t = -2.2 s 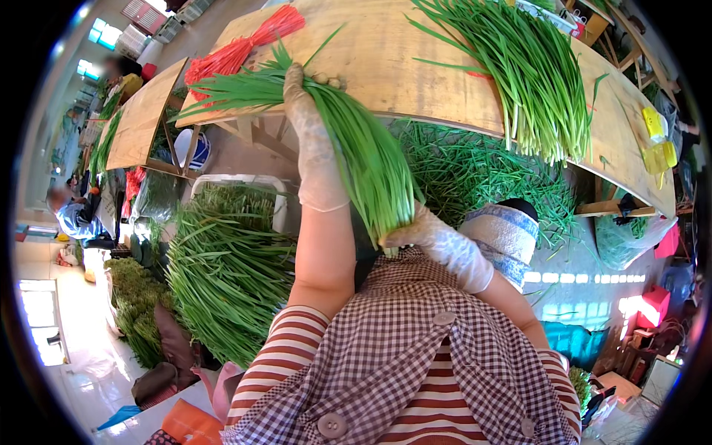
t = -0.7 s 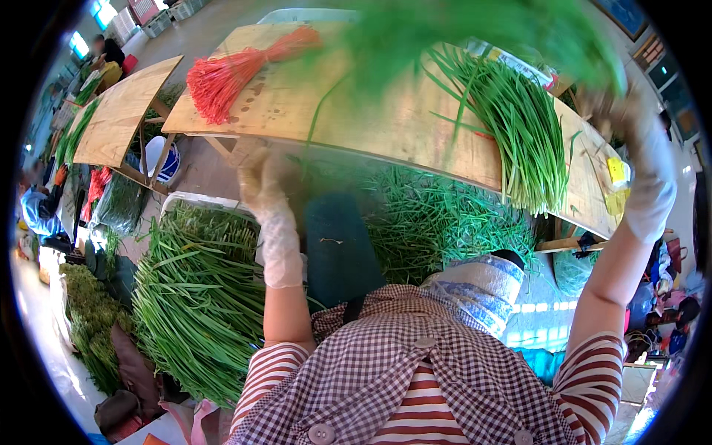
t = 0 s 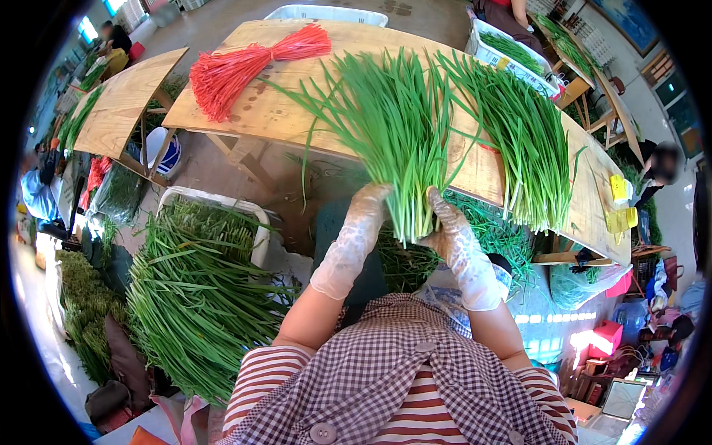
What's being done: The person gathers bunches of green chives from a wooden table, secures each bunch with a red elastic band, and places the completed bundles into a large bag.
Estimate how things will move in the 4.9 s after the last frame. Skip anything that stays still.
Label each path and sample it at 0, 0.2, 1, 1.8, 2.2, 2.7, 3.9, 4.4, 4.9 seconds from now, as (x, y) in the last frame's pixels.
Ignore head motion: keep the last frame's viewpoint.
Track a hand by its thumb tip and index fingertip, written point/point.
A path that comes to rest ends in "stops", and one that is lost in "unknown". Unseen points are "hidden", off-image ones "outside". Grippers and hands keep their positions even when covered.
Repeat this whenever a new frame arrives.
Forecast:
small bunch of green chives: (398, 133) (400, 138) (401, 138) (401, 134) (418, 118) (407, 138) (415, 140) (392, 127) (403, 139)
left hand: (391, 181)/(397, 175) (408, 184)/(414, 179) (400, 179)/(408, 176) (429, 192)/(431, 190) (439, 174)/(440, 165) (414, 182)/(420, 179) (447, 204)/(447, 200) (428, 175)/(430, 177) (415, 186)/(422, 181)
right hand: (429, 190)/(415, 194) (446, 190)/(469, 171) (482, 233)/(490, 225) (441, 211)/(433, 209) (450, 266)/(454, 265) (438, 209)/(446, 203) (451, 224)/(447, 224) (470, 233)/(475, 216) (433, 217)/(447, 202)

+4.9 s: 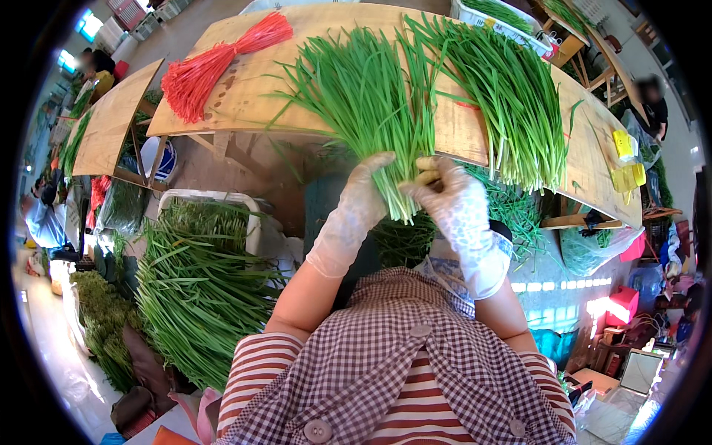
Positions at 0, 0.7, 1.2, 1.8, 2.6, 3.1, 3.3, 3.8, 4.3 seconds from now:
small bunch of green chives: (370, 109) (356, 104) (362, 107) (364, 110) (369, 106) (369, 103) (364, 102) (358, 104) (364, 103)
left hand: (390, 156)/(399, 151) (396, 147)/(402, 146) (381, 147)/(391, 144) (370, 163)/(390, 153) (395, 152)/(400, 153) (397, 148)/(403, 146) (395, 146)/(404, 147) (362, 142)/(367, 148) (384, 152)/(396, 151)
right hand: (412, 187)/(427, 169) (425, 203)/(425, 198) (431, 161)/(434, 156) (430, 167)/(439, 156) (410, 163)/(413, 167) (404, 178)/(419, 161) (411, 157)/(407, 158) (447, 257)/(448, 252) (414, 188)/(410, 190)

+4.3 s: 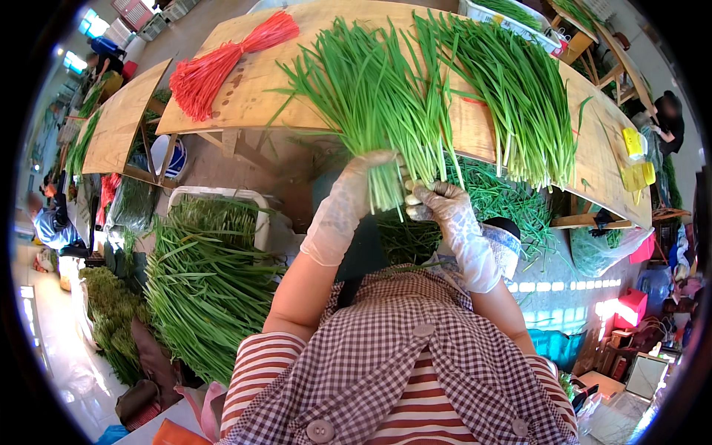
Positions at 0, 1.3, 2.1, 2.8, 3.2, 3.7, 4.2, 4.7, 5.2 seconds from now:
small bunch of green chives: (369, 100) (373, 101) (373, 95) (394, 97) (423, 104) (371, 43) (382, 97) (382, 81) (361, 128)
left hand: (389, 149)/(402, 148) (394, 149)/(409, 144) (383, 140)/(391, 139) (432, 154)/(440, 149) (447, 170)/(442, 142) (410, 81)/(429, 86) (422, 142)/(431, 138) (245, 62)/(228, 65) (376, 114)/(380, 107)
right hand: (420, 184)/(417, 187) (401, 206)/(395, 205) (429, 154)/(431, 153) (457, 167)/(470, 149) (410, 163)/(424, 134) (417, 89)/(450, 74) (435, 203)/(450, 150) (429, 147)/(414, 151) (452, 231)/(468, 164)

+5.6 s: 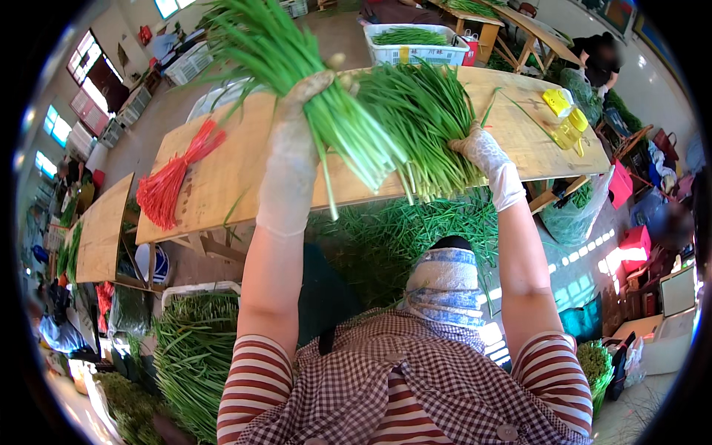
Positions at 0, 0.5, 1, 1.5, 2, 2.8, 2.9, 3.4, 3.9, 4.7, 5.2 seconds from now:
small bunch of green chives: (311, 89) (418, 139) hidden hidden hidden hidden hidden hidden hidden hidden hidden
single red tie band: (366, 151) (366, 151) (366, 151) (366, 151) hidden hidden hidden (451, 127) (444, 128) (433, 128) (427, 129)
left hand: (324, 74)/(328, 62) (430, 119)/(425, 120) (401, 105)/(378, 105) (369, 170)/(363, 170) (363, 156)/(355, 153) (448, 145)/(436, 137) (436, 147)/(422, 134) (428, 146)/(425, 127) (431, 144)/(433, 129) (414, 136)/(417, 128) (427, 140)/(424, 104)
right hand: (448, 145)/(472, 124) (446, 145)/(456, 134) (420, 145)/(467, 116) (491, 132)/(494, 127) (488, 144)/(489, 141) (445, 133)/(439, 128) (452, 134)/(448, 133) (449, 138)/(453, 123) (429, 140)/(425, 131) (425, 136)/(429, 123) (433, 128)/(428, 126)

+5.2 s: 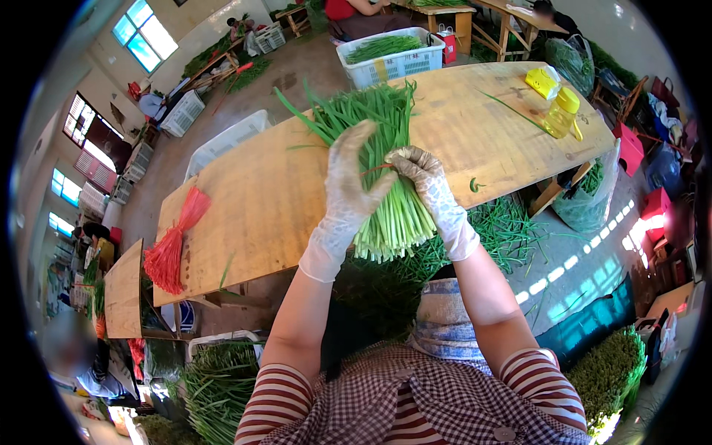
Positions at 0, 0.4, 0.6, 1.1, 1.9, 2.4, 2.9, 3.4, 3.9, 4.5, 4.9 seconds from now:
large bundle of green chives: (384, 167) (383, 167) (380, 165) (375, 212) (370, 222) (364, 222) (286, 125) (254, 134) (344, 177) (335, 187) (340, 182)
single red tie band: (380, 168) (389, 168) (386, 164) (384, 230) (384, 239) (418, 244) (305, 184) (319, 195) (331, 204) (331, 206) (333, 212)
left hand: (392, 173)/(377, 136) (386, 187)/(367, 150) (356, 183)/(352, 174) (345, 248)/(378, 237) (337, 267)/(343, 257) (352, 261)/(349, 240) (281, 163)/(268, 135) (253, 158)/(241, 129) (316, 227)/(288, 176) (327, 252)/(285, 206) (331, 248)/(290, 197)
right hand: (397, 157)/(393, 156) (437, 142)/(434, 144) (423, 164)/(417, 162) (387, 264)/(399, 237) (390, 252)/(395, 233) (383, 250)/(387, 228) (299, 180)/(301, 142) (268, 188)/(272, 133) (371, 165)/(360, 185) (346, 196)/(344, 190) (429, 157)/(430, 142)

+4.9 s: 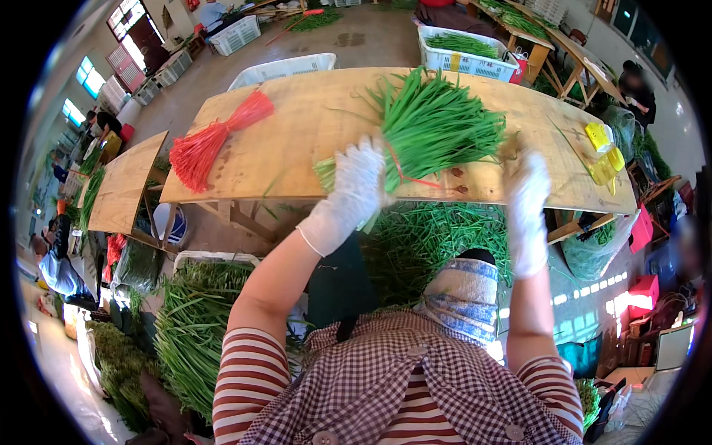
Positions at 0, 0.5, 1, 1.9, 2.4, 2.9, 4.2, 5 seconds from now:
large bundle of green chives: (421, 139) (411, 121) (439, 132) (455, 178) (600, 242) (556, 359) hidden hidden
single red tie band: (397, 165) (389, 118) (406, 144) (447, 202) (567, 276) hidden hidden hidden
left hand: (391, 195)/(370, 133) (373, 154)/(374, 127) (390, 169)/(370, 124) (409, 193)/(408, 183) (570, 268)/(584, 210) (524, 185)/(544, 155) (412, 157)/(407, 142) (321, 307)/(304, 283)
right hand: (509, 151)/(513, 139) (381, 124)/(375, 121) (396, 99)/(388, 109) (470, 216)/(440, 205) (552, 299)/(583, 269) (569, 377)/(564, 362) (569, 364)/(568, 360) (389, 127)/(394, 103)

